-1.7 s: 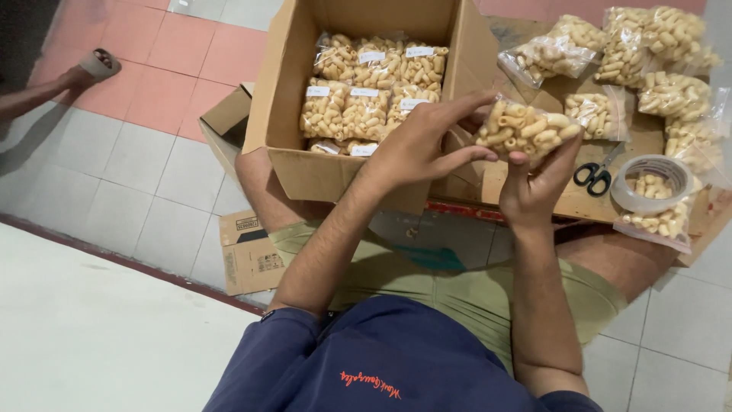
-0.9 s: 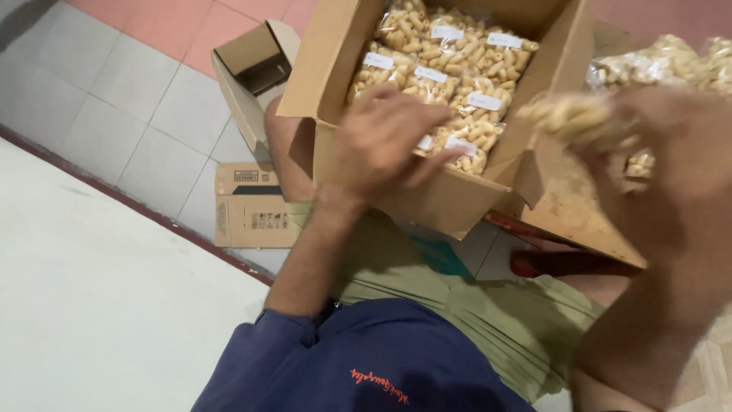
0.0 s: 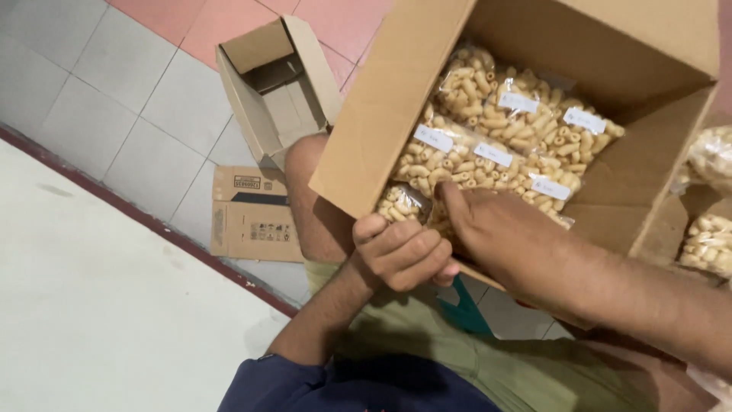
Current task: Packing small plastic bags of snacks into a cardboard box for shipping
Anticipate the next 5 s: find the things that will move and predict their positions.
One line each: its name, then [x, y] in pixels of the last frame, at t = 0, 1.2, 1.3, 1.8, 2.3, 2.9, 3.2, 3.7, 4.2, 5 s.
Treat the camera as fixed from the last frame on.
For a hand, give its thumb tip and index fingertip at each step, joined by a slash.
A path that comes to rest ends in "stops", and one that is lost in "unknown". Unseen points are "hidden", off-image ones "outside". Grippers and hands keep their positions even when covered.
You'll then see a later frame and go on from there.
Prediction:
large open cardboard box: [520, 143] [514, 125] [520, 130] [517, 145] [518, 201] [500, 168] stops
clear bag of snacks: hidden [447, 213] [447, 216] [466, 227] stops
clear bag of snacks: outside outside outside outside outside outside outside outside outside [572, 181]
left hand: [456, 266]/[440, 248] [456, 257]/[447, 240] [461, 258]/[449, 240] [464, 262]/[447, 246] [506, 275]/[461, 267] [542, 244]/[518, 221] [562, 255]/[540, 229] [562, 256]/[555, 236] [575, 258]/[554, 235] [581, 270]/[591, 214]
right hand: [479, 256]/[439, 181] [450, 242]/[445, 205] [470, 239]/[443, 199] [535, 229]/[528, 175] [685, 342]/[702, 315] [698, 383]/[704, 361] outside [698, 224]/[721, 213] outside [614, 286]/outside

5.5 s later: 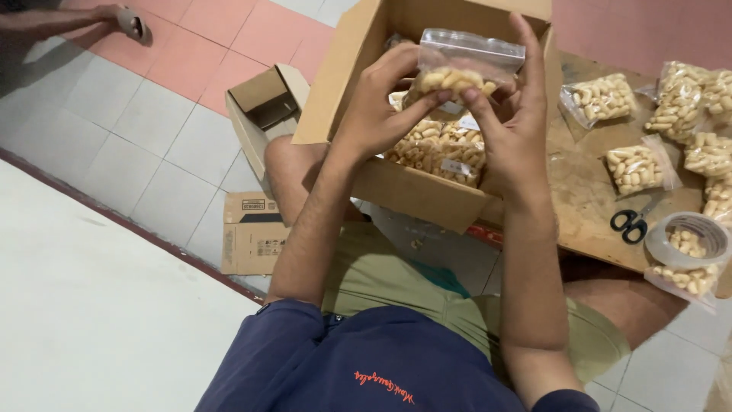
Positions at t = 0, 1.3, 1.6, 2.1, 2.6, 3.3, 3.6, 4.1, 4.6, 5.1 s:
clear bag of snacks: [463, 71] [458, 74] [453, 82] [458, 88] [466, 88] [460, 95] [459, 82] [380, 135] stops
left hand: [450, 93]/[446, 64] [440, 88]/[434, 61] [436, 90]/[431, 68] [448, 97]/[419, 35] [450, 112]/[445, 54] [450, 113]/[442, 56] [376, 122]/[368, 136] [363, 152]/[362, 160] [363, 143]/[362, 151] [358, 138]/[355, 155]
right hand: [457, 84]/[518, 17] [417, 132]/[454, 49] [419, 140]/[450, 57] [428, 115]/[462, 66] [435, 113]/[471, 65] [431, 112]/[454, 64] [431, 95]/[461, 53] [372, 153]/[381, 132] [365, 147]/[368, 119] [385, 119]/[379, 81]

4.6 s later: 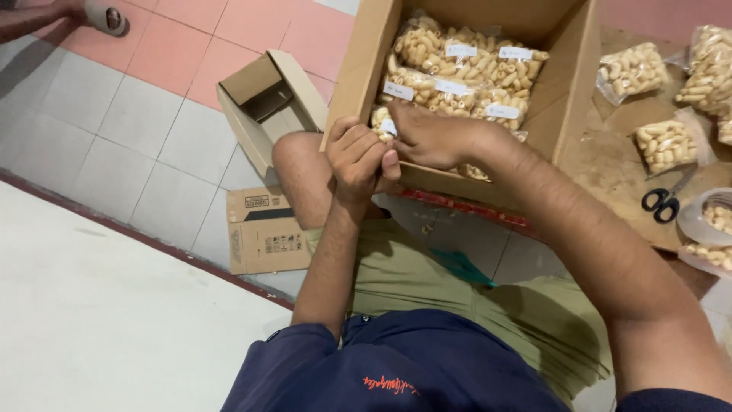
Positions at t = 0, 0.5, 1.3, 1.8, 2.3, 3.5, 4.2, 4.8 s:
large open cardboard box: [463, 89] [467, 90] [469, 90] [474, 88] [470, 89] [468, 89] [502, 95] [504, 89]
clear bag of snacks: [670, 144] [670, 144] [670, 144] [670, 144] [670, 144] [670, 144] [690, 143] [686, 103]
left hand: [394, 149]/[389, 155] [390, 146]/[383, 160] [392, 146]/[383, 160] [395, 140]/[387, 156] [399, 146]/[382, 157] [399, 142]/[380, 157] [436, 148]/[411, 164] [443, 148]/[417, 163]
right hand: [387, 147]/[385, 114] [405, 114]/[396, 73] [440, 110]/[411, 78] [438, 109]/[389, 65] [433, 124]/[414, 114] [503, 190]/[497, 183] [671, 156]/[675, 153] [708, 129]/outside

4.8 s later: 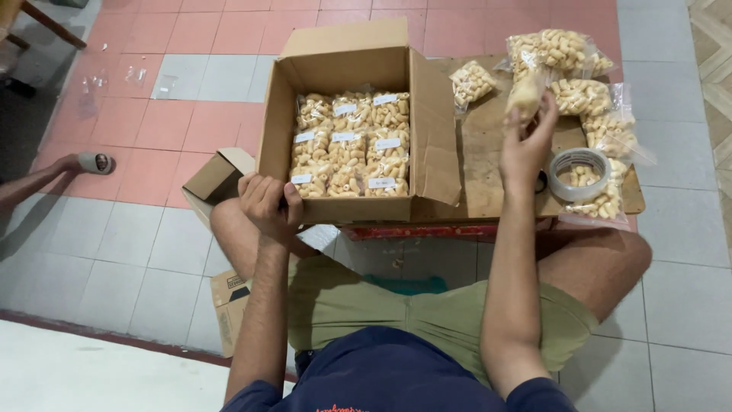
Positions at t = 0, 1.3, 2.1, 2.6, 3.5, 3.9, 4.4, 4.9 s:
clear bag of snacks: [526, 94] [378, 152] [370, 150] [369, 151] [396, 138] [376, 94] [387, 102] [387, 102]
left hand: [290, 184]/[285, 201] [361, 153]/[345, 112] [353, 149]/[351, 136] [371, 178]/[341, 104] [357, 152]/[362, 120] [331, 137]/[346, 123] [330, 140]/[345, 129] [339, 136]/[353, 131]
right hand: [511, 110]/[546, 91] [388, 161]/[380, 127] [363, 175]/[383, 131] [380, 168]/[388, 138] [390, 162]/[408, 99] [373, 130]/[373, 56] [388, 109]/[390, 95] [436, 91]/[420, 76]

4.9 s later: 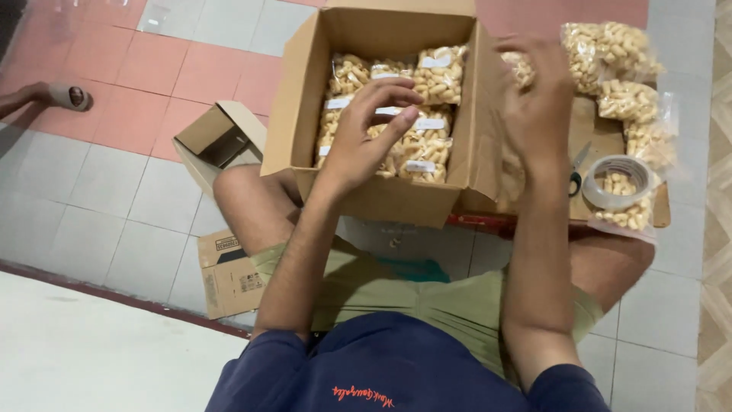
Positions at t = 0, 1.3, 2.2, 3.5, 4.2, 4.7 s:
clear bag of snacks: [517, 70] [432, 125] [430, 138] [419, 142] [417, 145] [449, 123]
left hand: [415, 109]/[423, 105] [427, 140]/[425, 106] [434, 140]/[430, 113] [408, 116]/[393, 90] [400, 116]/[421, 115] [441, 161]/[436, 109]
right hand: [509, 71]/[498, 51] [437, 153]/[474, 107] [436, 132]/[462, 105] [417, 170]/[437, 126] [421, 173]/[434, 135] [447, 151]/[479, 103]

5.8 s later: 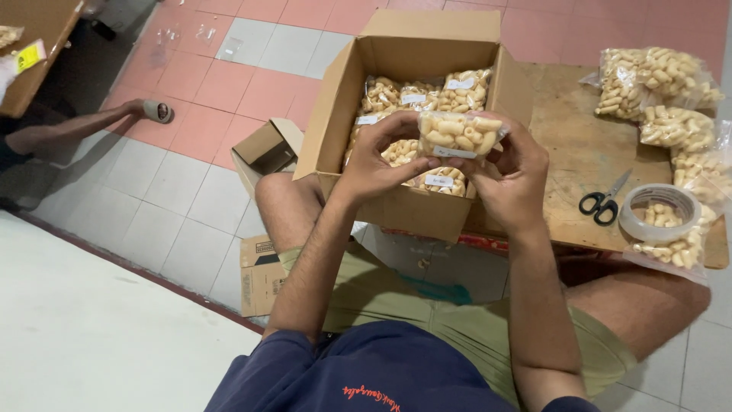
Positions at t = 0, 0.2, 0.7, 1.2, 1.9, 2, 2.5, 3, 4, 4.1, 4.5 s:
clear bag of snacks: [459, 135] [459, 134] [459, 133] [459, 131] [459, 131] [459, 131] [458, 133] [454, 135] [530, 96] [513, 86] [440, 101]
left hand: [435, 162]/[430, 121] [437, 163]/[432, 121] [435, 161]/[430, 122] [436, 159]/[433, 119] [436, 154]/[434, 117] [435, 154]/[433, 118] [434, 154]/[433, 121] [434, 156]/[433, 124] [377, 139]/[362, 155] [391, 155]/[367, 171] [372, 160]/[361, 173]
right hand: [444, 158]/[475, 115] [444, 157]/[476, 114] [443, 158]/[476, 114] [441, 159]/[473, 116] [441, 155]/[474, 116] [442, 156]/[475, 114] [437, 157]/[472, 106] [447, 157]/[474, 118] [521, 104]/[568, 78] [513, 98]/[543, 68] [445, 117]/[441, 79]

